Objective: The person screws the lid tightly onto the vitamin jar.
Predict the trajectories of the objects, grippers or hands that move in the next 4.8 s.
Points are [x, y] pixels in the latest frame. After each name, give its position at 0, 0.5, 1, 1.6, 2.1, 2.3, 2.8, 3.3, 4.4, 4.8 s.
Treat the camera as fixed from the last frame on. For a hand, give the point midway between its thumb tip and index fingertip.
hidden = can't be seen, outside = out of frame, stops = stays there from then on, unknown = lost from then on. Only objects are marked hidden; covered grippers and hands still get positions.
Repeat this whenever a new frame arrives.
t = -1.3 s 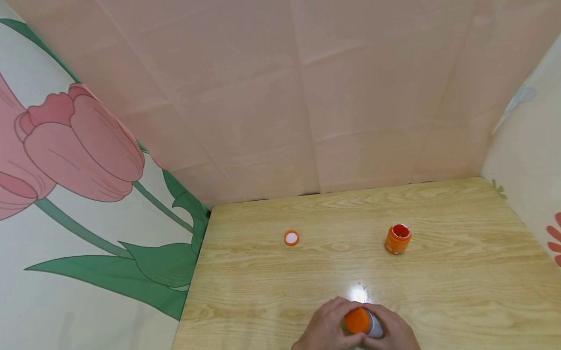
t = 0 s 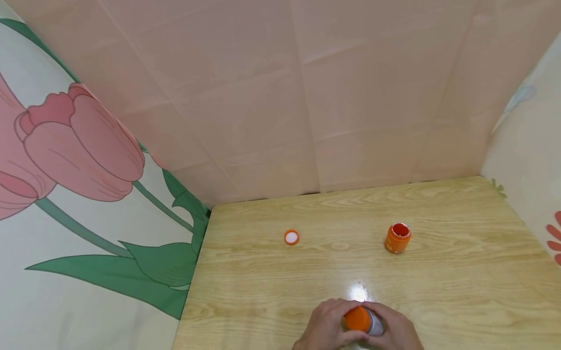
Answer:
clear vitamin bottle with white label: [373, 324] [374, 324] [375, 325] [373, 326] [362, 321] [356, 318] [327, 309] [304, 302] [275, 295] [263, 294]
plain orange bottle cap: [357, 319] [358, 320] [359, 323] [358, 322] [346, 315] [340, 312] [316, 302] [294, 296] [265, 288] [254, 288]
left hand: [378, 322] [379, 324] [380, 328] [379, 325] [366, 317] [359, 312] [332, 300] [309, 295] [280, 287] [268, 286]
right hand: [367, 321] [368, 322] [369, 324] [369, 323] [370, 320] [372, 320] [375, 320] [376, 320] [381, 319] [383, 318]

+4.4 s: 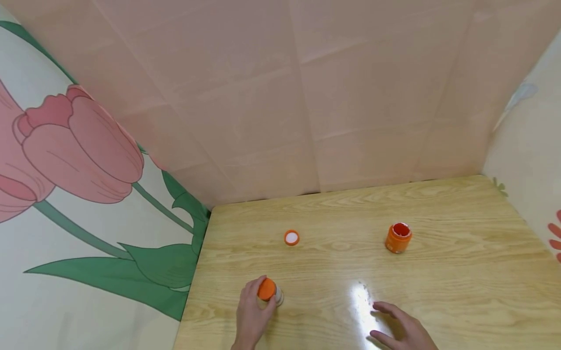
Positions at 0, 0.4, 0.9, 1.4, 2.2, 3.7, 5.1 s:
clear vitamin bottle with white label: [275, 296] [263, 294] [252, 295] [240, 295] stops
plain orange bottle cap: [266, 289] [254, 289] [242, 289] [230, 290] stops
left hand: [280, 288] [268, 287] [255, 288] [244, 288] [243, 286] [253, 270] [274, 250]
right hand: [382, 319] [384, 319] [386, 319] [386, 318] [388, 317] [406, 293] [419, 259]

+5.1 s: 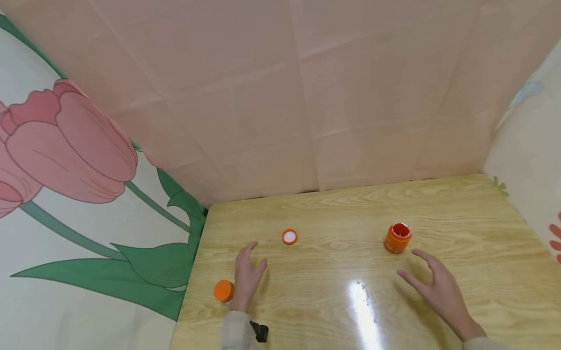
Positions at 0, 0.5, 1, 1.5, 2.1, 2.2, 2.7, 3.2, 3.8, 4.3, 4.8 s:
left hand: [272, 251] [277, 246] [281, 245] [286, 243] [291, 241] [292, 241] [296, 240] [298, 238] [300, 238] [299, 240] [300, 244]
right hand: [418, 260] [422, 250] [419, 241] [416, 238] [410, 236] [410, 235] [406, 233] [407, 232] [406, 232] [406, 233] [409, 237]

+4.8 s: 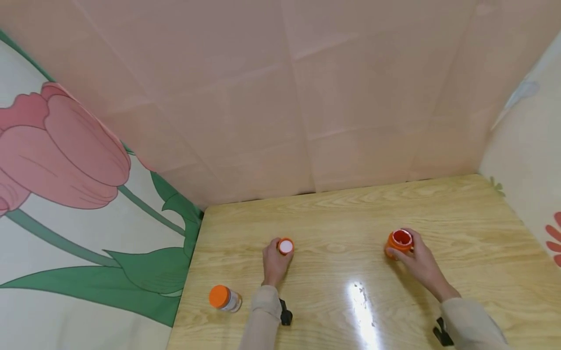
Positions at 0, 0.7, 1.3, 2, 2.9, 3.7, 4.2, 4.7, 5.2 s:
orange vitamin jar: [400, 244] [403, 252] [401, 262] [397, 273] [395, 284] [394, 294] [395, 301] [395, 307] [394, 311]
orange lid with white liner: [285, 246] [286, 254] [289, 262] [293, 274] [299, 285] [304, 294] [307, 300] [309, 302] [310, 304]
left hand: [297, 247] [298, 254] [300, 262] [305, 274] [311, 284] [317, 294] [319, 299] [321, 302] [322, 304]
right hand: [407, 239] [411, 247] [408, 257] [404, 270] [402, 282] [399, 292] [399, 299] [399, 306] [399, 312]

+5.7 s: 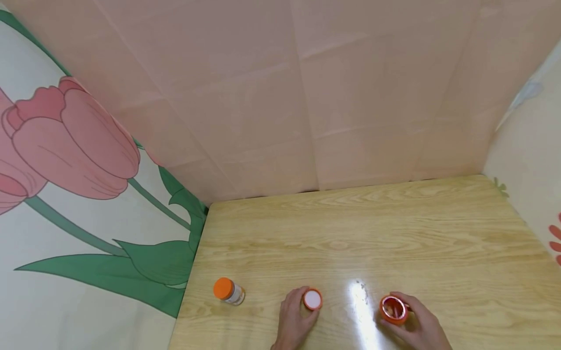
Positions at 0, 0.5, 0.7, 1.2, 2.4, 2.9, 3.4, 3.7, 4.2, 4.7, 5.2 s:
orange vitamin jar: [394, 310] [389, 311] [387, 311] [383, 310] [375, 309] [371, 308] stops
orange lid with white liner: [312, 299] [315, 301] [317, 302] [320, 301] [329, 299] [336, 301] [339, 303] [339, 304] [343, 304] [347, 306] [349, 308]
left hand: [324, 299] [328, 301] [330, 302] [334, 301] [344, 299] [351, 302] [355, 304] [356, 305] [359, 306] [363, 307] [367, 307]
right hand: [398, 311] [393, 311] [391, 311] [385, 309] [376, 308] [373, 309] [371, 309] [370, 310] stops

